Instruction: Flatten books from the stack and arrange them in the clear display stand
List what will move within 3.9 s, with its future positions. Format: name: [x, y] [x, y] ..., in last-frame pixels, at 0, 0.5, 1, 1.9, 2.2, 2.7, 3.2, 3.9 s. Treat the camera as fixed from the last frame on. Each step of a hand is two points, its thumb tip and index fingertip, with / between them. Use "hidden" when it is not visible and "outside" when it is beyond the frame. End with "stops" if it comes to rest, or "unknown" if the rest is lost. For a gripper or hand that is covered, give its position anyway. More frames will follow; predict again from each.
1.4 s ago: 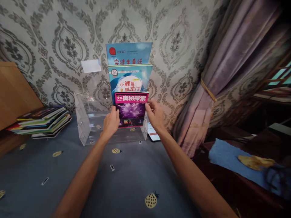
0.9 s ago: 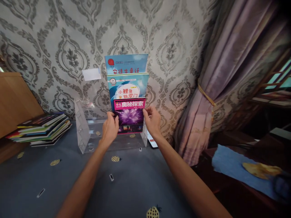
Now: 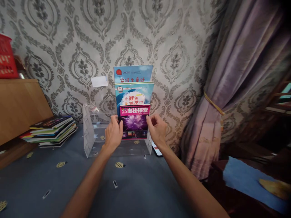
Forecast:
dark blue military and sports book: [49, 122] [49, 122] [49, 122] [48, 124] [46, 127] [42, 134] [46, 163] [53, 161]
left hand: [120, 121]/[118, 118] [96, 125]/[96, 121] [61, 128]/[58, 123] [57, 134]/[54, 129] [50, 139]/[53, 130] [41, 149]/[49, 137] [44, 177]/[54, 162] [45, 155]/[44, 154]
right hand: [147, 117]/[148, 124] [120, 166]/[127, 176] [119, 170]/[128, 178] [119, 170]/[128, 179] stops

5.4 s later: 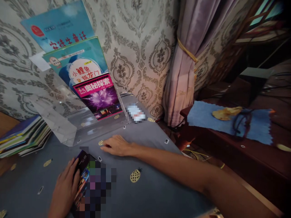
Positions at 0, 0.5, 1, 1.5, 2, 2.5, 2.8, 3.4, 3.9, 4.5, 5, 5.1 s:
dark blue military and sports book: [89, 185] [119, 181] [137, 171] [137, 173] [133, 170] [133, 173] [134, 171] stops
left hand: [77, 171]/[78, 159] [106, 161]/[109, 149] [124, 152]/[125, 140] [121, 151]/[124, 142] [121, 148]/[120, 146] [116, 154]/[118, 148] [115, 156]/[118, 148] [106, 155]/[109, 142] [109, 154]/[112, 144] [137, 155]/[136, 148] [142, 154]/[141, 147] [142, 154]/[141, 146]
right hand: [100, 148]/[107, 151] [108, 133]/[108, 139] [114, 136]/[116, 140] [114, 138]/[116, 141] [117, 133]/[120, 138] [121, 132]/[125, 138] [123, 136]/[125, 140] [114, 157]/[112, 158] [122, 154]/[119, 153] [140, 142]/[134, 138] [141, 142]/[136, 136] [141, 142]/[136, 136]

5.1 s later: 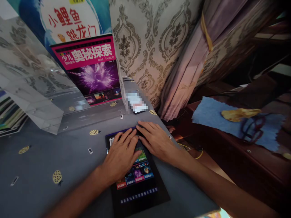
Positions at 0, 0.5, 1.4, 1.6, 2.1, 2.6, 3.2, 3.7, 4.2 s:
dark blue military and sports book: [133, 166] [133, 166] [133, 166] [133, 166] [129, 162] [124, 153] [122, 149] stops
left hand: [141, 149]/[139, 139] [139, 149]/[139, 137] [140, 155]/[145, 146] [140, 156]/[145, 147] [141, 166]/[147, 155] [135, 153]/[140, 144] [144, 186]/[155, 176] [145, 186]/[155, 176] [136, 200]/[140, 184]
right hand: [139, 136]/[134, 128] [143, 138]/[134, 130] [157, 165]/[143, 158] [158, 169]/[144, 160] [166, 190]/[153, 179] [160, 186]/[150, 179] [166, 189]/[153, 176] [167, 189]/[152, 176] [162, 193]/[147, 181]

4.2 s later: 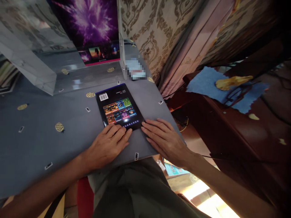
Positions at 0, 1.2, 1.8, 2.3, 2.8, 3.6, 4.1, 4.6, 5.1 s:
dark blue military and sports book: [118, 108] [116, 111] [110, 114] [111, 113] [109, 113] [103, 109] [111, 122] stops
left hand: [128, 140]/[132, 131] [105, 122]/[100, 107] [103, 118]/[96, 105] [104, 118]/[96, 105] [102, 117]/[96, 105] [84, 113]/[90, 106] [91, 123]/[104, 112] [93, 119]/[100, 110] [94, 117]/[100, 110]
right hand: [148, 137]/[138, 129] [126, 116]/[122, 104] [114, 126]/[110, 112] [122, 101]/[126, 90] [107, 113]/[106, 105] [109, 105]/[100, 103] [122, 113]/[106, 113] [129, 111]/[108, 112] [128, 111]/[108, 112]

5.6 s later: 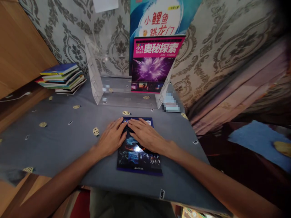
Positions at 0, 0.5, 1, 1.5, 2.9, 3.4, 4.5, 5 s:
left hand: [125, 132]/[127, 124] [126, 130]/[127, 121] [127, 130]/[128, 120] [131, 130]/[131, 120] [148, 131]/[153, 126] [149, 138]/[155, 136] [154, 174]/[160, 165] [150, 192]/[160, 176]
right hand: [131, 132]/[126, 125] [128, 131]/[123, 123] [128, 132]/[126, 122] [141, 129]/[138, 122] [158, 126]/[150, 114] [158, 127]/[149, 117] [157, 126]/[148, 119] [151, 136]/[146, 126]

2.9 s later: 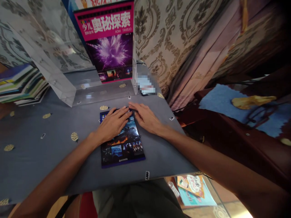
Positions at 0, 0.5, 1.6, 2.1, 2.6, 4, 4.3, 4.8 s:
dark blue military and sports book: [121, 136] [121, 136] [121, 136] [121, 136] [121, 136] [121, 136] [121, 136] [118, 130]
left hand: [127, 121]/[132, 114] [129, 127]/[135, 124] [136, 162]/[142, 150] [136, 178]/[143, 161] [118, 183]/[123, 166] [104, 134]/[105, 127] [98, 124]/[96, 119] [103, 116]/[104, 115]
right hand: [136, 113]/[126, 104] [137, 114]/[126, 107] [135, 114]/[126, 109] [131, 125]/[125, 117] [138, 157]/[130, 143] [116, 137]/[114, 124] [117, 136]/[114, 123] [126, 123]/[128, 106]

